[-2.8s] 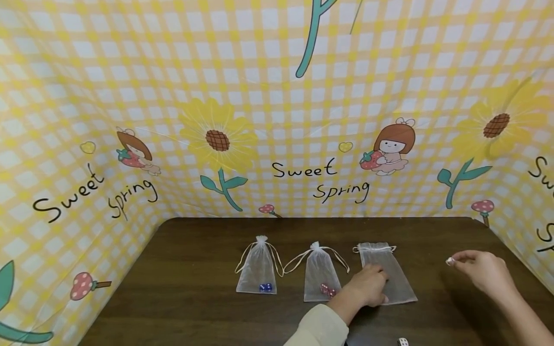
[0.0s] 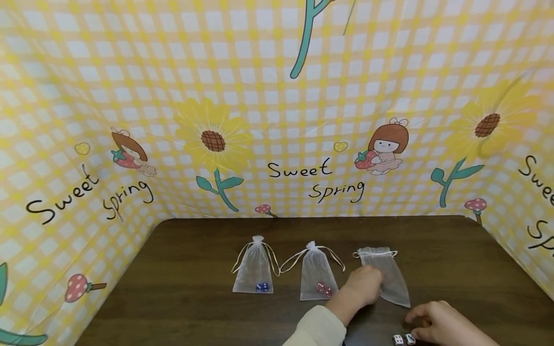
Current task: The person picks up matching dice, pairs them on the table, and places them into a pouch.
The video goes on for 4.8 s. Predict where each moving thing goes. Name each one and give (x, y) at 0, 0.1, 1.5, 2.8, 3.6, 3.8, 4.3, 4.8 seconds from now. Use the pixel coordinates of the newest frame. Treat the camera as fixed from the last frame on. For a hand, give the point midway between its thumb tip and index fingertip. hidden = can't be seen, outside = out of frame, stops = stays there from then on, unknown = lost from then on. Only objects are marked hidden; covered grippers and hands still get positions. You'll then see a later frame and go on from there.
white die: (409, 338) (409, 338) (409, 338) (409, 338) (409, 338) (409, 338) (410, 336) (398, 287)
sheer white drawstring pouch: (385, 275) (385, 274) (351, 296) (349, 311) (336, 305) stops
left hand: (368, 287) (369, 284) (341, 308) (313, 278) (312, 276) (310, 274) (312, 273) (315, 278)
right hand: (398, 327) (399, 326) (347, 277) (347, 295) (370, 301) (385, 321) (395, 335) (383, 288)

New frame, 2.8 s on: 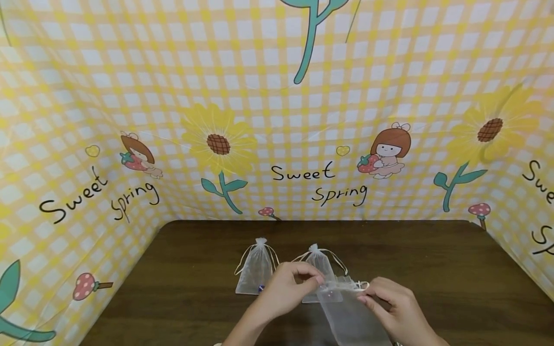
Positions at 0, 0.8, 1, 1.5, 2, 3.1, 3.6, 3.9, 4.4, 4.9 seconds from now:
white die: (412, 342) (412, 342) (412, 342) (412, 339) (399, 290) (343, 292) (331, 303) stops
white die: (400, 343) (400, 343) (400, 343) (400, 343) (400, 343) (400, 343) (400, 343) (400, 343) (400, 344) (401, 323)
sheer white drawstring pouch: (350, 312) (338, 306) (336, 302) (336, 301) (338, 304) (333, 299) (330, 293) stops
right hand: (348, 297) (371, 304) (387, 324) (397, 339) (385, 290) (338, 274) (368, 295) (381, 325) (388, 340) (389, 325)

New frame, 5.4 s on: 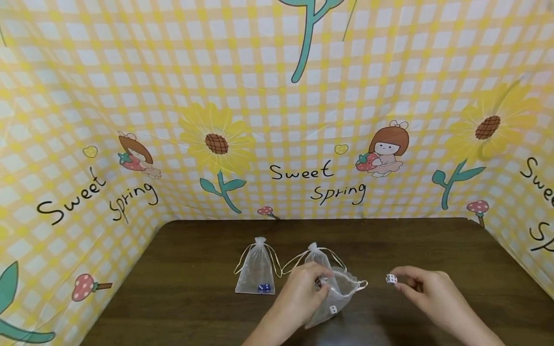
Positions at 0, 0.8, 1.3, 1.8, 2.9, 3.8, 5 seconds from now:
white die: (333, 309) (334, 310) (331, 308) (335, 312) (350, 316) (351, 307) (351, 298)
white die: (391, 279) (350, 276) (346, 292) (341, 309) (355, 311) (357, 303) (355, 293)
sheer white drawstring pouch: (333, 297) (334, 298) (335, 297) (338, 297) (345, 300) (347, 289) (349, 286)
left hand: (321, 279) (325, 279) (326, 278) (326, 275) (326, 279) (308, 267) (298, 260)
right hand: (380, 278) (340, 274) (341, 276) (359, 265) (365, 275) (382, 268) (402, 264)

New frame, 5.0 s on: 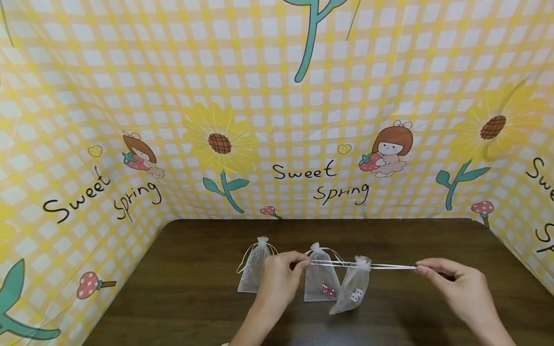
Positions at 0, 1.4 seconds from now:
white die: (354, 298) (386, 295)
white die: (358, 293) (392, 293)
sheer white drawstring pouch: (352, 286) (381, 282)
left hand: (301, 260) (323, 257)
right hand: (406, 265) (432, 259)

